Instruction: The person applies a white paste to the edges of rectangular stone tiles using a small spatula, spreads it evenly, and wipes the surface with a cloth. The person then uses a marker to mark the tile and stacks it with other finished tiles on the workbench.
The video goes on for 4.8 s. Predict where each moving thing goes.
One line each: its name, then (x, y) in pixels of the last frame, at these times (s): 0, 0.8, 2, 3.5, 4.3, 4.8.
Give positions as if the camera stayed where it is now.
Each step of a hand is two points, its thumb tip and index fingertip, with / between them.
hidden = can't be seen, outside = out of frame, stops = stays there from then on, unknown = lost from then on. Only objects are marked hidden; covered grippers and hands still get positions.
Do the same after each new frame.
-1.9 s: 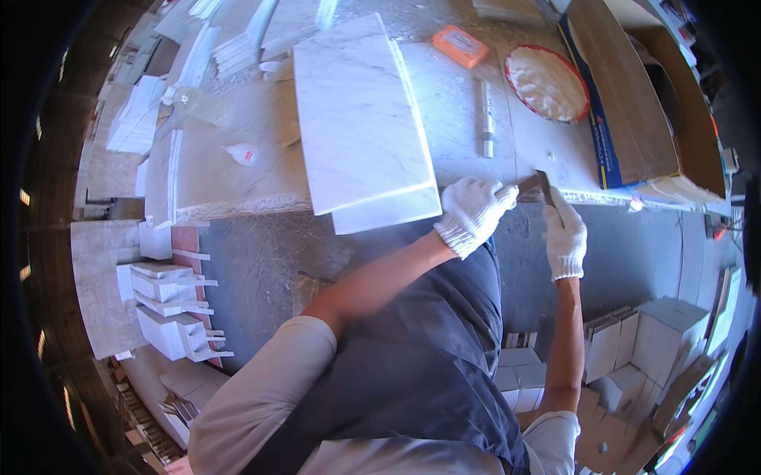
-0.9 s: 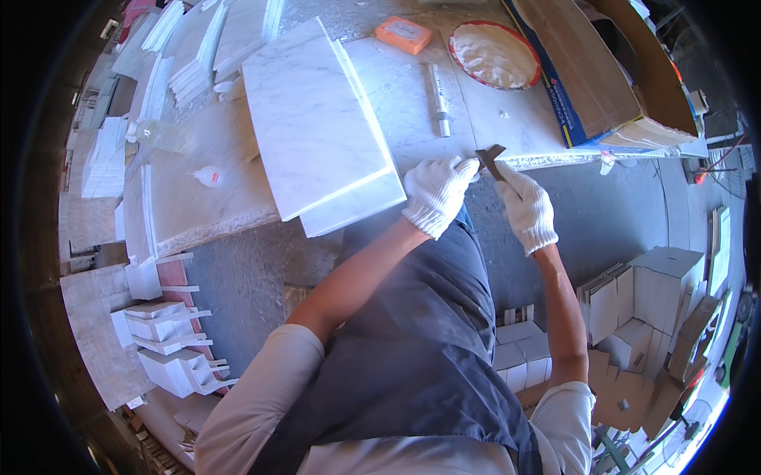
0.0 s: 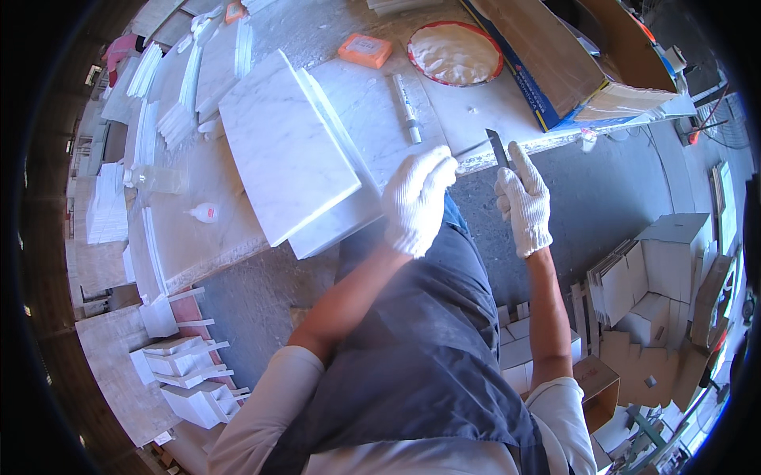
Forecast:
long steel blade spatula: (498, 151) (514, 119) (479, 72) (299, 184) (312, 179) (326, 198)
short steel blade: (470, 150) (434, 63) (409, 49) stops
left hand: (452, 174)/(449, 160) (396, 67)/(398, 65) (262, 188)/(269, 174) (227, 258)/(225, 241) (233, 241)/(213, 242) (222, 205)/(202, 209)
right hand: (501, 173)/(506, 152) (517, 146)/(515, 130) (490, 75)/(489, 76) (317, 186)/(325, 173) (323, 201)/(328, 184) (341, 221)/(336, 185)

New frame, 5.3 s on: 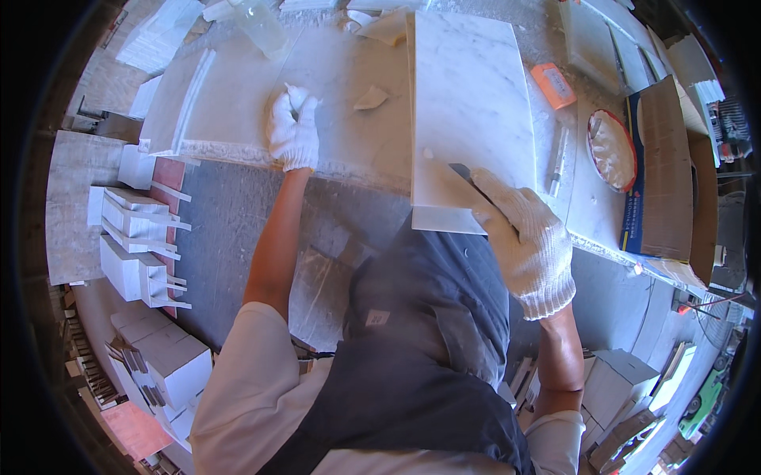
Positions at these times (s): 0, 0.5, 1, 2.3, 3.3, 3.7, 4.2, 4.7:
long steel blade spatula: (467, 176) (437, 161) (438, 159) (482, 225) stops
small white glue bottle with red label: (296, 99) (296, 99) (296, 99) (385, 154) (416, 161) (421, 158) (426, 159) (431, 161)
left hand: (307, 102)/(296, 96) (307, 102)/(297, 96) (306, 102)/(296, 96) (368, 170)/(365, 131) (368, 164)/(381, 127) (365, 163)/(378, 125) stops
right hand: (482, 213)/(481, 176) (454, 194)/(449, 160) (454, 194)/(448, 160) (489, 262)/(493, 231) stops

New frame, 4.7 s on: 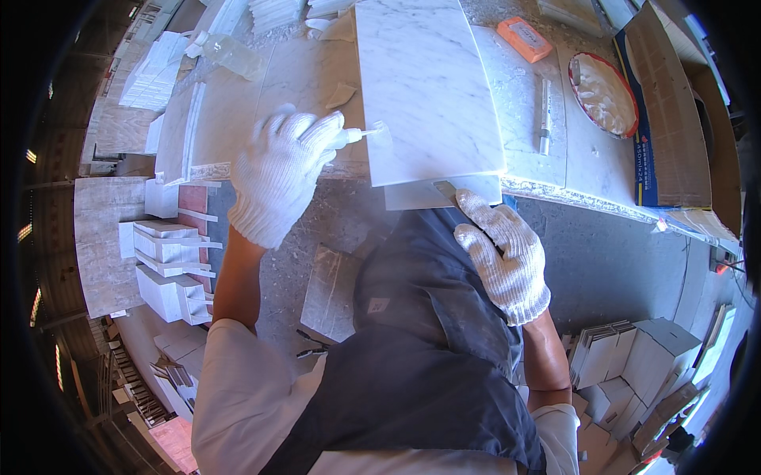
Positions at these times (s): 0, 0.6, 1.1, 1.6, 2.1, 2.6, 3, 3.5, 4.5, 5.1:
long steel blade spatula: (449, 192) (451, 192) (457, 199) (430, 245) (430, 240) (458, 239) (435, 278) (420, 272) (464, 231) (512, 135)
small white glue bottle with red label: (340, 139) (342, 137) (308, 122) (264, 106) (271, 103) stops
left hand: (327, 153)/(333, 119) (328, 150)/(334, 117) (307, 138)/(298, 109) (279, 105)/(269, 98) (284, 107)/(268, 99) (275, 121)/(256, 115) (336, 133)/(328, 114) (406, 162)/(384, 93) (386, 117)/(362, 68) (413, 197)/(402, 130)
right hand: (463, 234)/(466, 201) (463, 233)/(466, 200) (466, 233)/(470, 195) (448, 265)/(438, 240) (447, 257)/(441, 241) (466, 254)/(461, 240) (454, 275)/(455, 268) (441, 276)/(436, 263) (489, 255)/(482, 233) (527, 173)/(520, 155)

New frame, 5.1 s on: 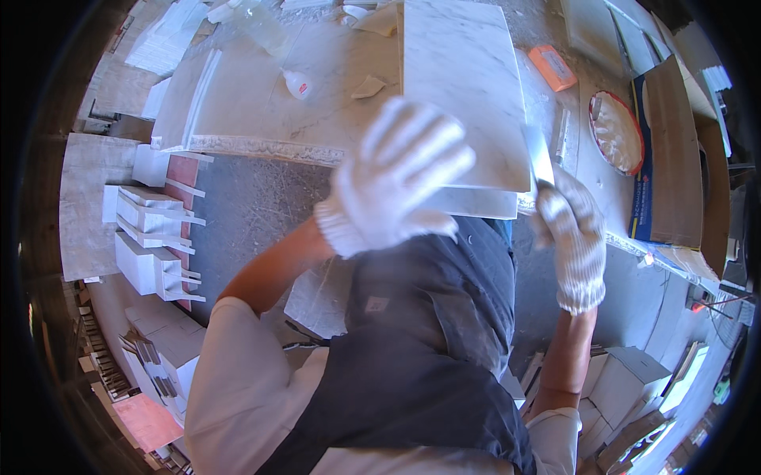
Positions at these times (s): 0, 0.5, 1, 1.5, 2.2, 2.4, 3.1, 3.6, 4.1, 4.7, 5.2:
long steel blade spatula: (540, 158) (434, 114) (412, 109) (406, 110) (412, 111) (407, 127) (408, 117) (401, 132) (423, 113) (425, 109) (408, 148)
left hand: (441, 201)/(440, 135) (381, 181)/(362, 142) (411, 194)/(402, 161) (416, 194)/(404, 164) (415, 193)/(402, 163) (416, 193)/(403, 163) (408, 190)/(399, 162) (407, 190)/(398, 162) (408, 189)/(399, 163) (392, 195)/(380, 170) (369, 174)/(360, 149)
right hand: (551, 196)/(542, 178) (463, 143)/(460, 111) (428, 135)/(417, 99) (427, 138)/(412, 102) (445, 151)/(426, 115) (444, 140)/(422, 116) (444, 137)/(428, 115) (439, 147)/(420, 118) (448, 139)/(429, 110) (461, 129)/(436, 108) (450, 176)/(435, 138)

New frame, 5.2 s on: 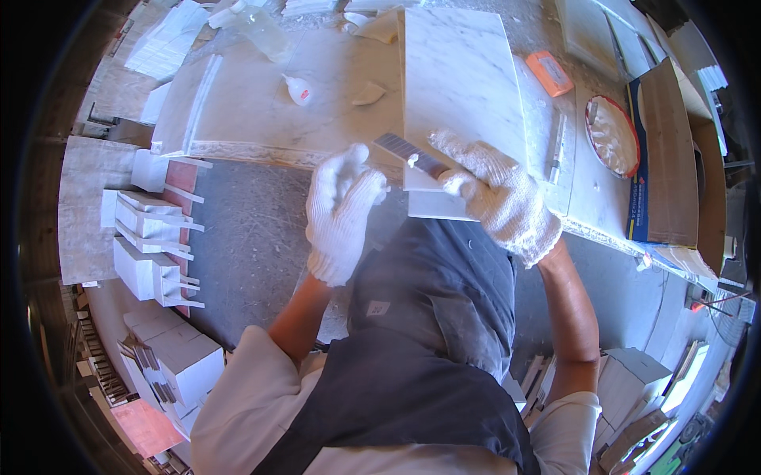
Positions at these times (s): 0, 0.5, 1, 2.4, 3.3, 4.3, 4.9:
long steel blade spatula: (410, 154) (430, 160) (564, 205) (569, 214) (569, 213) (571, 217) (550, 253)
small beige wiping scrap: (367, 94) (367, 94) (370, 94) (439, 123) (471, 112) (478, 164) (370, 67)
left hand: (372, 180)/(363, 155) (389, 190)/(387, 168) (356, 108)/(356, 95) (408, 135)/(425, 129) (441, 127)/(450, 122) (443, 144)/(460, 141) (351, 89)/(354, 76)
right hand: (452, 181)/(437, 145) (476, 185)/(463, 161) (562, 231)/(550, 224) (568, 240)/(553, 233) (567, 244)/(551, 233) (568, 247)/(554, 236) (552, 277)/(545, 270)

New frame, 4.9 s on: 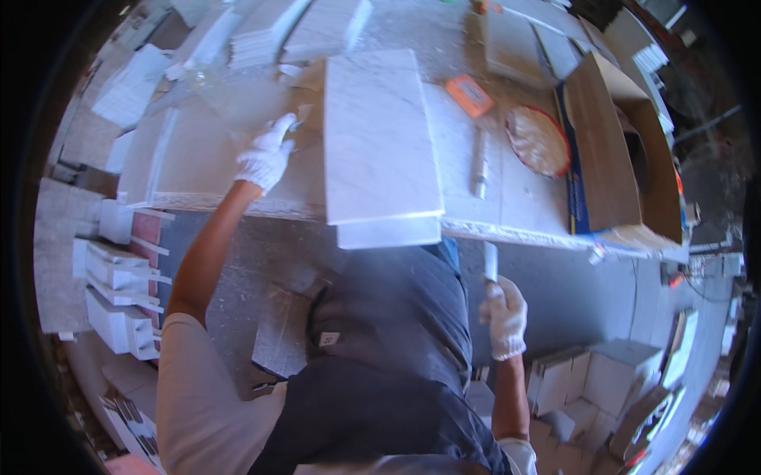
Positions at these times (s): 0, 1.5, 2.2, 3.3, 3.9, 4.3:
long steel blade spatula: (490, 264) (503, 262) (496, 275) (520, 231) (532, 183) (487, 173)
small beige wiping scrap: (300, 116) hidden (315, 126) stops
left hand: (288, 137)/(289, 126) (420, 116)/(422, 86) (399, 360)/(427, 317) (357, 70)/(342, 53) (354, 72)/(341, 64) (461, 183)/(462, 173)
right hand: (495, 286)/(489, 281) (501, 283)/(491, 280) (494, 296)/(486, 291) (518, 256)/(525, 237) (546, 207)/(541, 194) (500, 207)/(503, 185)

